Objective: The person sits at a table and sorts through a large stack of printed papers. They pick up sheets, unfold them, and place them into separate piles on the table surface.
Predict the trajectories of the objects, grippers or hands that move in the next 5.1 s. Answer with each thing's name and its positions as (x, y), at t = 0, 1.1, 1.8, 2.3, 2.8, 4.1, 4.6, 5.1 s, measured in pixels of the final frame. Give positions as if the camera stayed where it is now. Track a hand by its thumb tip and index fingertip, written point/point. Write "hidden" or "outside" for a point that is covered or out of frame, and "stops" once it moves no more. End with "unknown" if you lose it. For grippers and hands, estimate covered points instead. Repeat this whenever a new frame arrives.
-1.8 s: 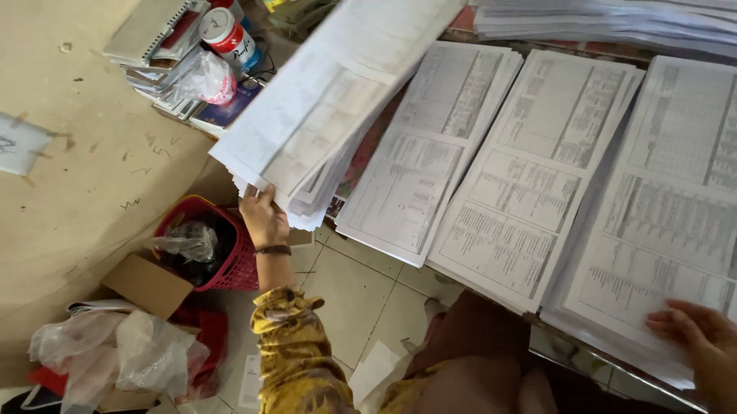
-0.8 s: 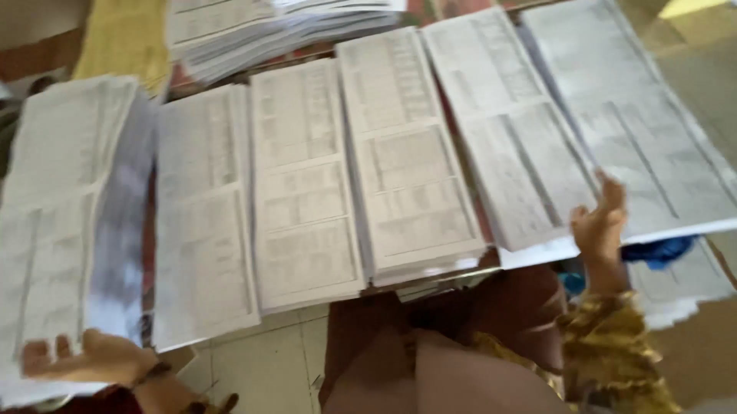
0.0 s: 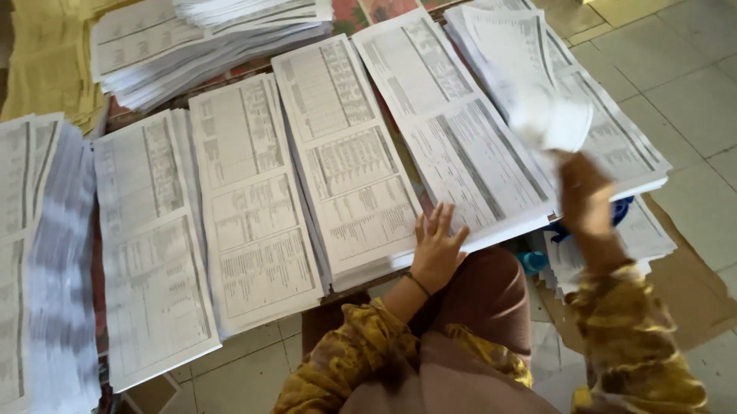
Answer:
set of printed paper sheets: (530, 80) (356, 142) (241, 182) (294, 162) (254, 116) (218, 232) (251, 262) (287, 294)
left hand: (466, 251)/(464, 229) (357, 264)/(349, 246) (261, 311)/(257, 308) (188, 349)/(187, 335) (222, 315)/(225, 289) (250, 365)/(253, 348) unknown
right hand: (566, 160)/(556, 162) (385, 257)/(373, 247) (278, 315)/(270, 296) (340, 149)/(345, 146) (263, 134)/(232, 116) (239, 372)/(227, 341) (315, 239)/(305, 236) (463, 164)/(414, 174)

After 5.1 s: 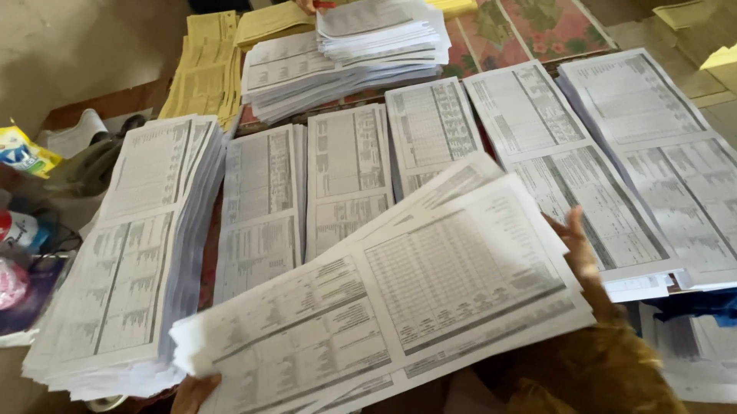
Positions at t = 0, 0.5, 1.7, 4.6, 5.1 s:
set of printed paper sheets: (380, 299) (401, 233) (394, 279) (129, 224) (129, 219)
left hand: (216, 374)/(208, 370) (213, 293)/(214, 272) (264, 295)/(268, 293) (105, 346)/(99, 341) (162, 348)/(135, 339)
right hand: (584, 205)/(530, 208) (590, 216)/(628, 249) (525, 243)/(529, 217) unknown

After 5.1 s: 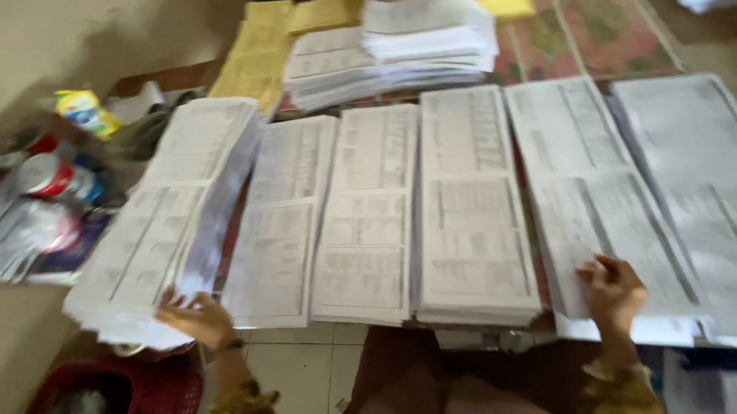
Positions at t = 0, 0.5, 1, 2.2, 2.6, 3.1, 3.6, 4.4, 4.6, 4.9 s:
set of printed paper sheets: (697, 184) (697, 184) outside (552, 192) (528, 189) (441, 191) (401, 212) (392, 162) (389, 147) (359, 215)
left hand: (195, 306)/(174, 293) (390, 254)/(395, 238) (579, 326)/(592, 284) (459, 314)/(459, 311) (397, 307)/(376, 271) (363, 330)/(355, 301) (342, 311)/(317, 277) (290, 287)/(297, 261) (335, 325)/(349, 305) (308, 358)/(290, 345)
right hand: (602, 267)/(596, 260) outside outside (512, 301)/(498, 285) (595, 235)/(593, 213) (404, 303)/(391, 293) (411, 269)/(421, 262) unknown

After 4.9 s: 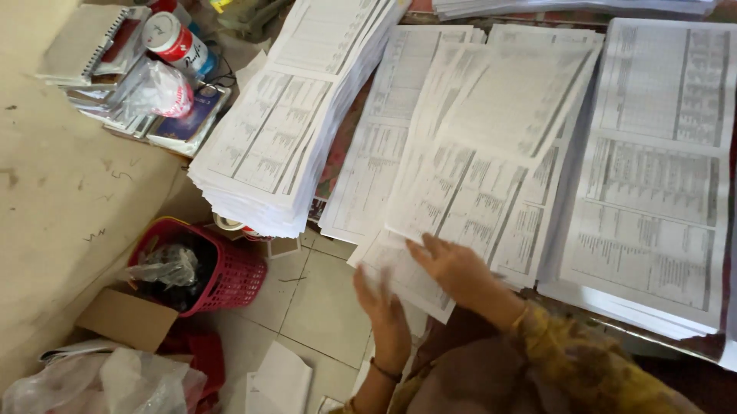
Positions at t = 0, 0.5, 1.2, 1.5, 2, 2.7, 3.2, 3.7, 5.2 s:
set of printed paper sheets: (489, 155) (468, 166) (490, 238) (542, 206) (531, 193) (492, 237) (500, 242) (444, 135) (286, 80)
left hand: (402, 290)/(387, 272) (405, 281)/(405, 263) (307, 268)/(318, 262) (336, 212)/(326, 217) (371, 196)/(372, 182) (356, 203)/(352, 204) (355, 216)/(363, 212) (291, 208)/(290, 197) (253, 187)/(229, 185)
right hand: (434, 253)/(410, 239) (420, 286)/(406, 252) outside/(725, 200) outside outside (699, 267)/(726, 242) (696, 271)/(698, 243) (659, 272)/(662, 233) (663, 246)/(652, 245)

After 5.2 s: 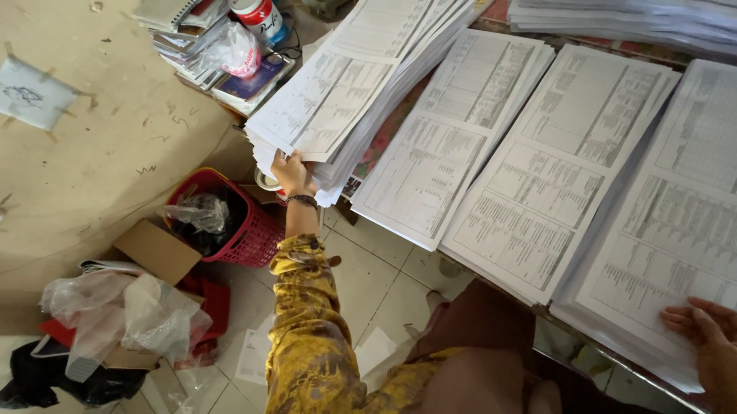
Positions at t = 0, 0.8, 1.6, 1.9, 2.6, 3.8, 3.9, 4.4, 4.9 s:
set of printed paper sheets: hidden hidden outside outside outside (620, 193) (602, 186) (598, 197) (679, 155)
left hand: (299, 157)/(278, 151) (289, 151)/(280, 154) (639, 267)/(661, 261) outside (683, 344)/(697, 300) (476, 259)/(475, 258) (482, 256)/(479, 259) (403, 246)/(409, 235) (466, 231)/(489, 222)
right hand: (700, 306)/(688, 302) (690, 303)/(682, 303) outside outside outside (508, 272)/(507, 255) (491, 272)/(498, 252) (665, 240)/(676, 246) outside

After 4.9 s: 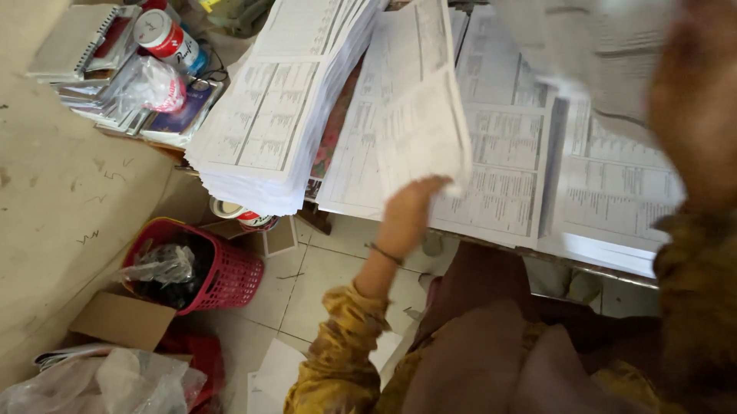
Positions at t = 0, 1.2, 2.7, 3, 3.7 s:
set of printed paper sheets: (593, 58) (438, 145) (525, 172) (518, 169) (491, 221)
left hand: (432, 196)/(450, 181) (441, 273)/(408, 246) (320, 169)/(326, 153) (354, 184)/(345, 192) (352, 193)/(344, 195)
right hand: (669, 30)/outside (413, 271)/(386, 242) unknown

